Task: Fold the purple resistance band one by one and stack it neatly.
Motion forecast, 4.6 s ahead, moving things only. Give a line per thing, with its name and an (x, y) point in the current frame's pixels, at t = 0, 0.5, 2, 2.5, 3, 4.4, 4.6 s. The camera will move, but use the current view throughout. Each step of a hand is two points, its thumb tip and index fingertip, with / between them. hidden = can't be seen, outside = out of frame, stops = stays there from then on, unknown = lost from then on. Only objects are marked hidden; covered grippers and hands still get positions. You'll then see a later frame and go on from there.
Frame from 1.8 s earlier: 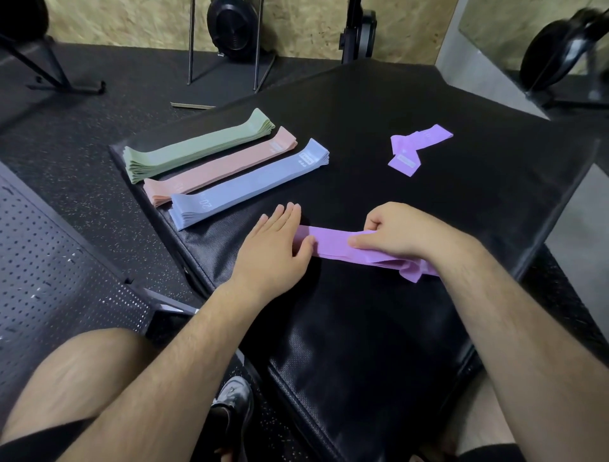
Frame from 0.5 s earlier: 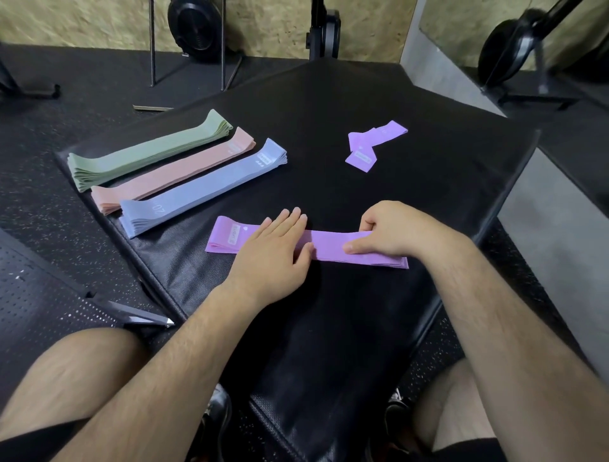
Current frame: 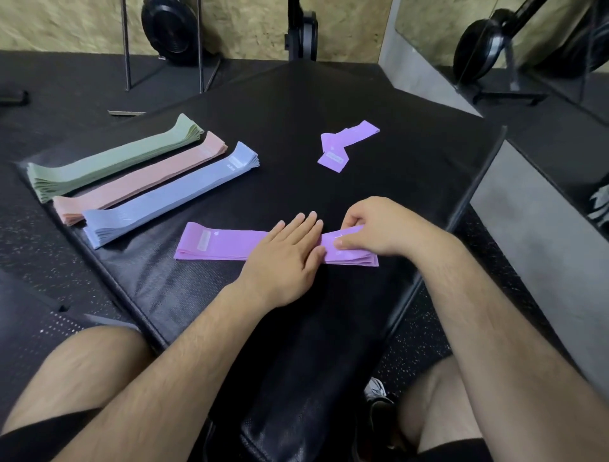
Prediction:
stack of purple resistance bands: (255, 244) (256, 245) (302, 255) stops
purple resistance band: (342, 142) (342, 142) (341, 138) (361, 133) (282, 176) (283, 288) (290, 271)
left hand: (319, 243)/(318, 215) (320, 244)/(330, 218) (325, 166)/(330, 171) (317, 167)/(326, 172) (259, 110)/(272, 102) (193, 217)/(207, 225) (184, 217)/(196, 222)
right hand: (336, 242)/(346, 238) (360, 252)/(361, 250) (343, 185)/(341, 177) (352, 175)/(334, 181) (313, 158)/(287, 163) (227, 242)/(246, 258) (228, 239)/(248, 248)

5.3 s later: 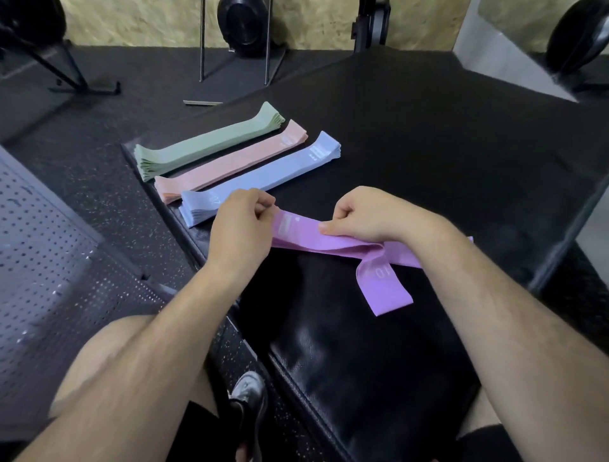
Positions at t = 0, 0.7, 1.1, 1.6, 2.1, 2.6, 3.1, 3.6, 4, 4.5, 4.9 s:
purple resistance band: (357, 248) (360, 251) (373, 246) (365, 238) (381, 248) (381, 240) (388, 244) (342, 237) (348, 238) (344, 238) hidden
left hand: (269, 205)/(274, 201) (293, 222)/(300, 200) (316, 232)/(306, 203) (319, 230)/(305, 200) (362, 235)/(359, 209) (368, 240)/(364, 210) (374, 240)/(375, 203) (416, 243)/(415, 214) (420, 244)/(416, 215) (419, 244)/(417, 215) (379, 228)/(388, 200)
right hand: (319, 227)/(346, 232) (318, 227)/(337, 233) (335, 230)/(351, 235) (372, 231)/(390, 240) (373, 234)/(389, 241) (395, 242)/(410, 240) (426, 252)/(436, 248) (451, 247)/(450, 249) (469, 250)/(463, 240) (464, 243)/(475, 229) (408, 231)/(399, 217)

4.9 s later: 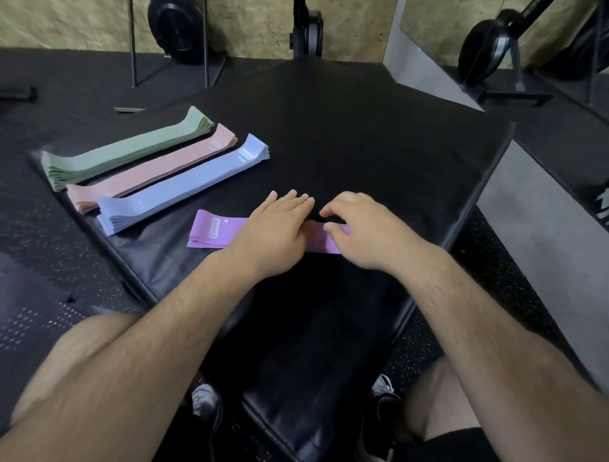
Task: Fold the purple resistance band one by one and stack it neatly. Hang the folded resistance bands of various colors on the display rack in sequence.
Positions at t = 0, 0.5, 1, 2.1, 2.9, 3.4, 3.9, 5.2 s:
stack of purple resistance bands: (316, 237) (278, 235) (282, 235) outside outside outside outside outside
left hand: (302, 220)/(310, 194) (260, 238)/(288, 219) (277, 231)/(283, 226) outside outside outside outside outside
right hand: (326, 220)/(320, 208) (309, 232)/(300, 220) (311, 234)/(303, 232) (69, 192)/(47, 194) outside outside outside outside

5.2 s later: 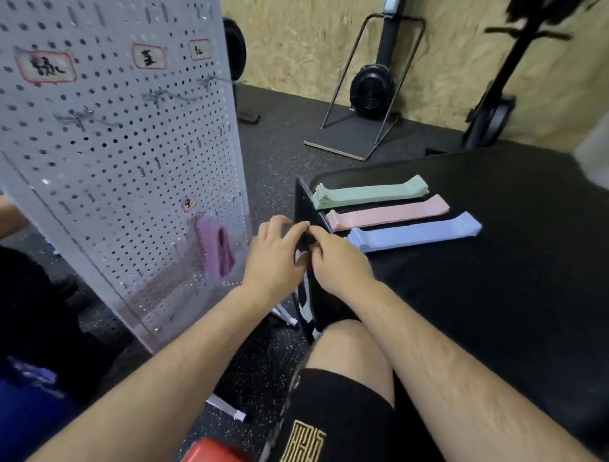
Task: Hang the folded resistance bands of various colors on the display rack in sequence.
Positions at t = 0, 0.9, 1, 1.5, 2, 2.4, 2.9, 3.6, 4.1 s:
stack of blue resistance bands: (415, 233) (407, 239) (407, 241) (418, 243) (435, 229) (400, 180) (273, 155) (202, 88) (202, 147)
left hand: (304, 257)/(304, 224) (399, 226)/(396, 229) (401, 227)/(396, 231) (413, 235)/(413, 228) (436, 239)/(425, 223) (427, 200)/(402, 174) (294, 154)/(268, 128) (195, 64)/(195, 37) (192, 105)/(189, 81)
right hand: (316, 242)/(306, 226) (419, 230)/(410, 230) (419, 232)/(408, 230) (434, 235)/(428, 227) (455, 227)/(449, 221) (423, 178)/(419, 167) (288, 172)/(290, 152) (221, 69)/(213, 66) (202, 123)/(191, 103)

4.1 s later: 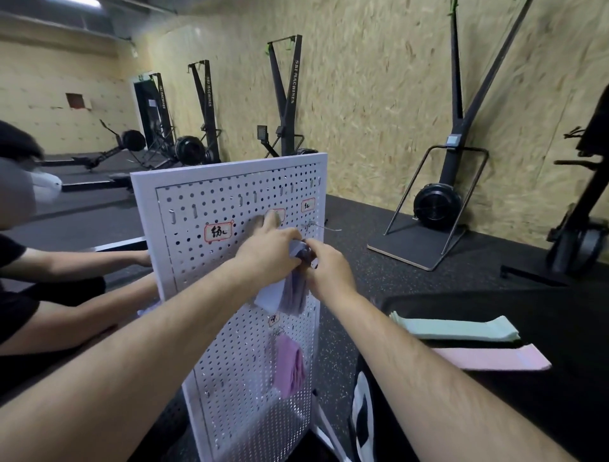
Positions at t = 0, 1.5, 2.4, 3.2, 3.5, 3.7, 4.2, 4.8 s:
stack of pink resistance bands: (487, 358) (484, 359) (491, 364) (479, 359) (497, 347) (511, 336) (527, 332) (441, 278)
left hand: (299, 256)/(299, 236) (466, 362)/(461, 360) (474, 366)/(469, 361) (480, 357)/(465, 353) (478, 347)/(468, 332) (494, 339)/(480, 324) (499, 333)/(496, 306) (445, 285)/(418, 283)
right hand: (302, 265)/(296, 250) (490, 371)/(469, 356) (501, 372)/(487, 361) (490, 354)/(478, 349) (509, 350)/(501, 339) (516, 345)/(515, 330) (512, 337)/(530, 312) (440, 271)/(433, 255)

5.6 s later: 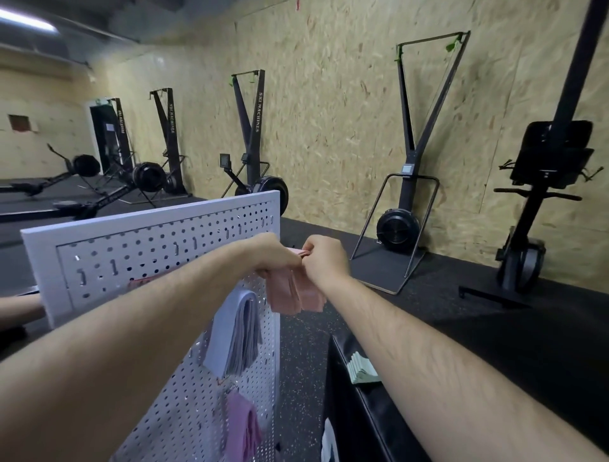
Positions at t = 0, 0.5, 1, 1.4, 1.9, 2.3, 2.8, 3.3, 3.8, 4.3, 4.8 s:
stack of pink resistance bands: (295, 281) (287, 300) stops
stack of green resistance bands: (364, 370) (364, 370) (364, 370) (364, 370) (409, 364) (407, 367) (413, 366) (432, 361) (431, 344) (321, 350) (188, 306)
left hand: (298, 263)/(283, 270) (292, 276)/(284, 265) (311, 276)/(307, 249) (386, 342)/(385, 311) (402, 357)/(394, 351) (403, 367)/(392, 361) (399, 365)/(399, 352) (428, 367)/(420, 347) (451, 372)/(431, 343) (333, 374)/(313, 368) (170, 334)/(163, 305)
right hand: (314, 262)/(303, 258) (295, 286)/(292, 286) (332, 291)/(318, 264) (405, 340)/(387, 313) (431, 363)/(416, 348) (424, 370)/(408, 356) (423, 373)/(419, 351) (455, 367)/(450, 348) (455, 352)/(461, 333) (331, 367)/(329, 322) (203, 310)/(203, 297)

